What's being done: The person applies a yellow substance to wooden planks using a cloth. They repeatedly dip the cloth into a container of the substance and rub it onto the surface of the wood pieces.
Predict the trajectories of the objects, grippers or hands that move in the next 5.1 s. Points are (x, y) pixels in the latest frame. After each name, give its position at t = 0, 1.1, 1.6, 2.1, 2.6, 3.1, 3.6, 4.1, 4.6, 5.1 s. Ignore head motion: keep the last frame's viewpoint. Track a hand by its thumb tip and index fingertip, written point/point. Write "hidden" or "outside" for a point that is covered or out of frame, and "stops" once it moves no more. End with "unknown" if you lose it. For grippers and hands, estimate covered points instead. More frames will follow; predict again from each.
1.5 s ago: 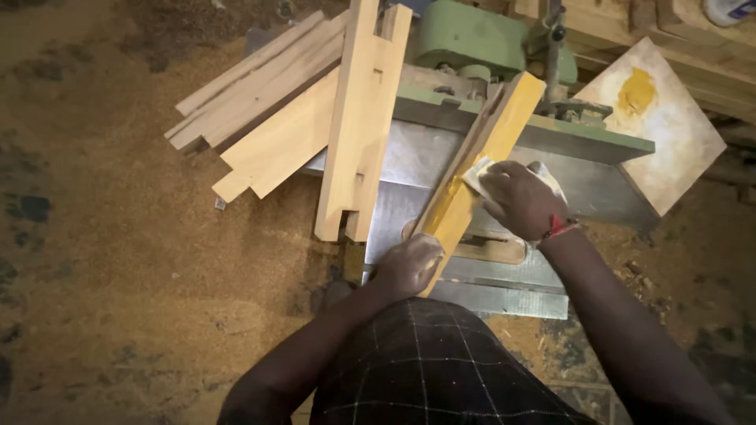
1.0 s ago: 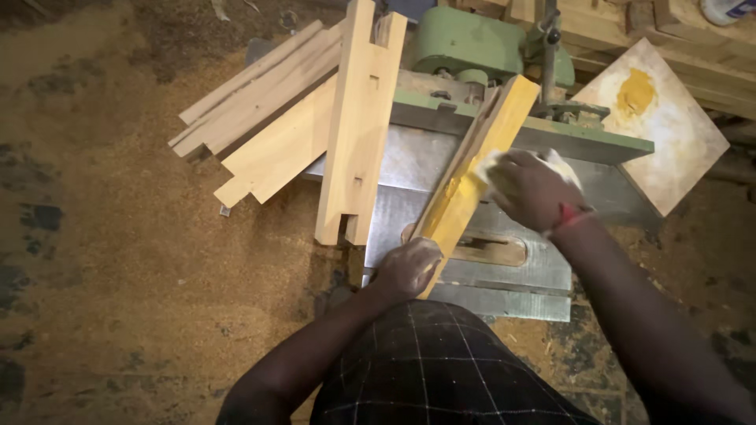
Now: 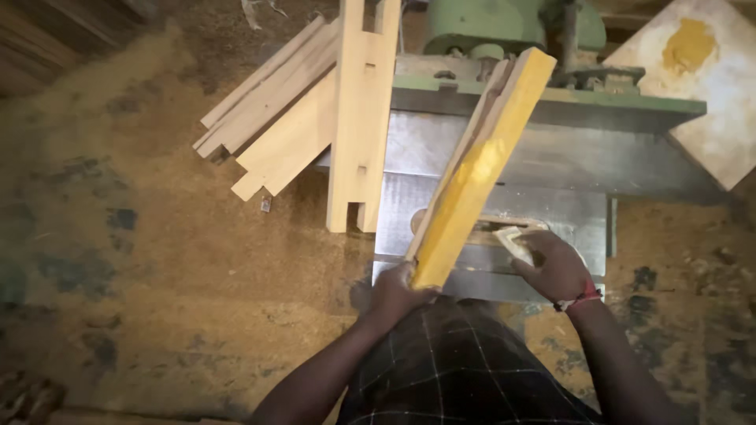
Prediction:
notched wooden plank with yellow coating: (478, 171) (514, 189) (509, 186) (498, 182) (490, 184) (484, 182) (484, 184) (478, 186) stops
flat metal putty scraper: (529, 248) (571, 237) (581, 260) (568, 250) (527, 206) (519, 207) (519, 206) (520, 207) (534, 196) (535, 201)
left hand: (438, 293)/(414, 268) (492, 216)/(476, 198) (510, 197)/(472, 124) (501, 190)/(462, 124) (487, 166)/(448, 124) (477, 156)/(445, 129) (463, 137)/(456, 160) (457, 139)/(450, 157) stops
right hand: (514, 264)/(523, 241) (563, 252)/(569, 225) (575, 274)/(583, 248) (565, 266)/(567, 240) (524, 221)/(529, 201) (512, 221)/(520, 203) (512, 221)/(521, 205) (512, 225)/(519, 203) (525, 214)/(535, 190) (522, 220)/(531, 197)

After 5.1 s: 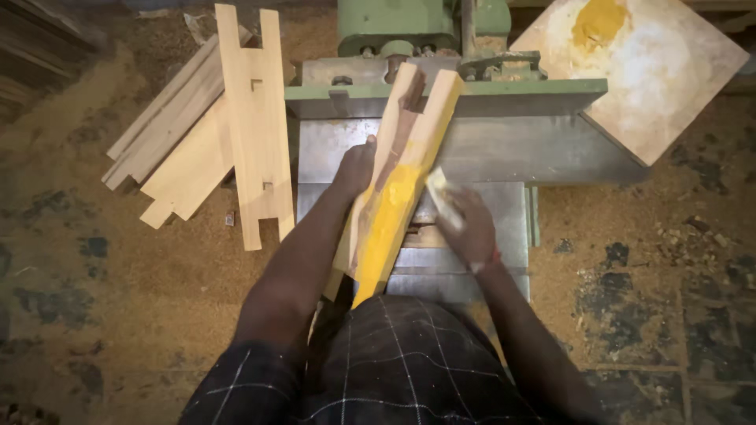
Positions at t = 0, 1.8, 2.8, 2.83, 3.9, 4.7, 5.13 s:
flat metal putty scraper: (445, 199) (471, 242) (402, 189) (402, 189) (397, 195) (409, 246) (383, 255)
left hand: (371, 137)/(377, 156) (425, 223)/(424, 208) (392, 205)/(412, 187) (391, 205)/(412, 187) (387, 211)/(401, 188) (414, 263)/(407, 232) (387, 270)/(376, 243)
right hand: (435, 220)/(441, 195) (486, 237)/(476, 234) (455, 247)/(458, 243) (456, 248)/(459, 244) (425, 221)/(435, 183) (575, 151)/(576, 147) (622, 89)/(636, 78)

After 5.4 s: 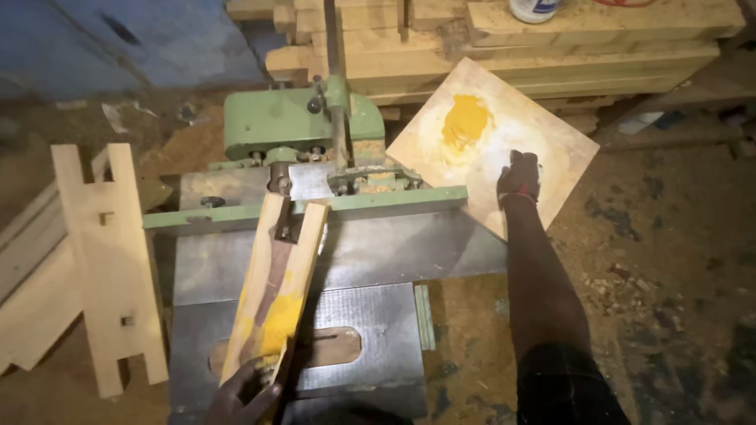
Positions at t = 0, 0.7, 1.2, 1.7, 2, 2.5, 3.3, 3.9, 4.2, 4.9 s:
notched wooden plank with yellow coating: (274, 307) (274, 307) (274, 307) (274, 307) (274, 307) (274, 307) (270, 324) (278, 314) (280, 309) (278, 307)
flat metal putty scraper: (280, 368) (278, 381) (239, 412) outside outside (232, 415) (338, 327) (344, 297) (349, 289) (334, 320)
left hand: (276, 390)/(273, 364) (273, 381)/(276, 359) (236, 401)/(243, 375) (214, 420)/(230, 394) (216, 418)/(231, 396) (219, 408)/(237, 380) outside/(210, 415) outside/(218, 393) outside/(223, 386) outside/(225, 382)
right hand: (505, 170)/(513, 156) (499, 166)/(501, 161) (339, 278)/(337, 272) (306, 297)/(304, 287) (307, 310)/(295, 298) (308, 346)/(315, 326) (340, 354)/(313, 338) (351, 329)/(318, 307) (344, 318)/(322, 295) (337, 356)/(311, 333)

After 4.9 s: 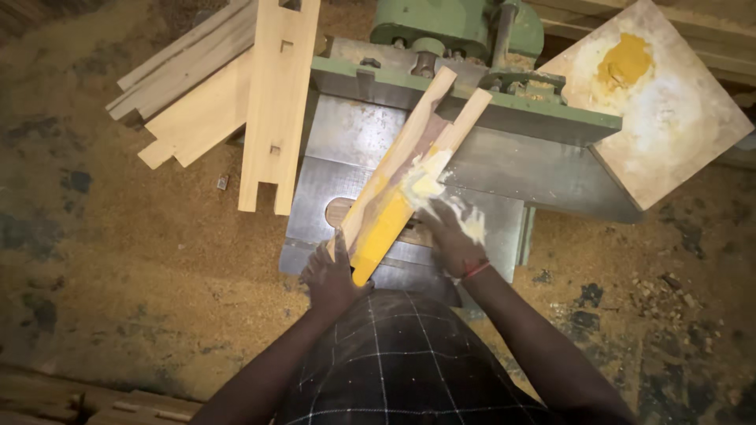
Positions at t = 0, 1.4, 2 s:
notched wooden plank with yellow coating: (402, 179) (402, 171) (377, 173)
flat metal putty scraper: (446, 207) (489, 190) (487, 184)
left hand: (371, 285)/(337, 230) (351, 287)/(324, 225) (306, 254)/(306, 207)
right hand: (439, 239)/(422, 212) (486, 200)/(491, 187) (484, 193)/(484, 184)

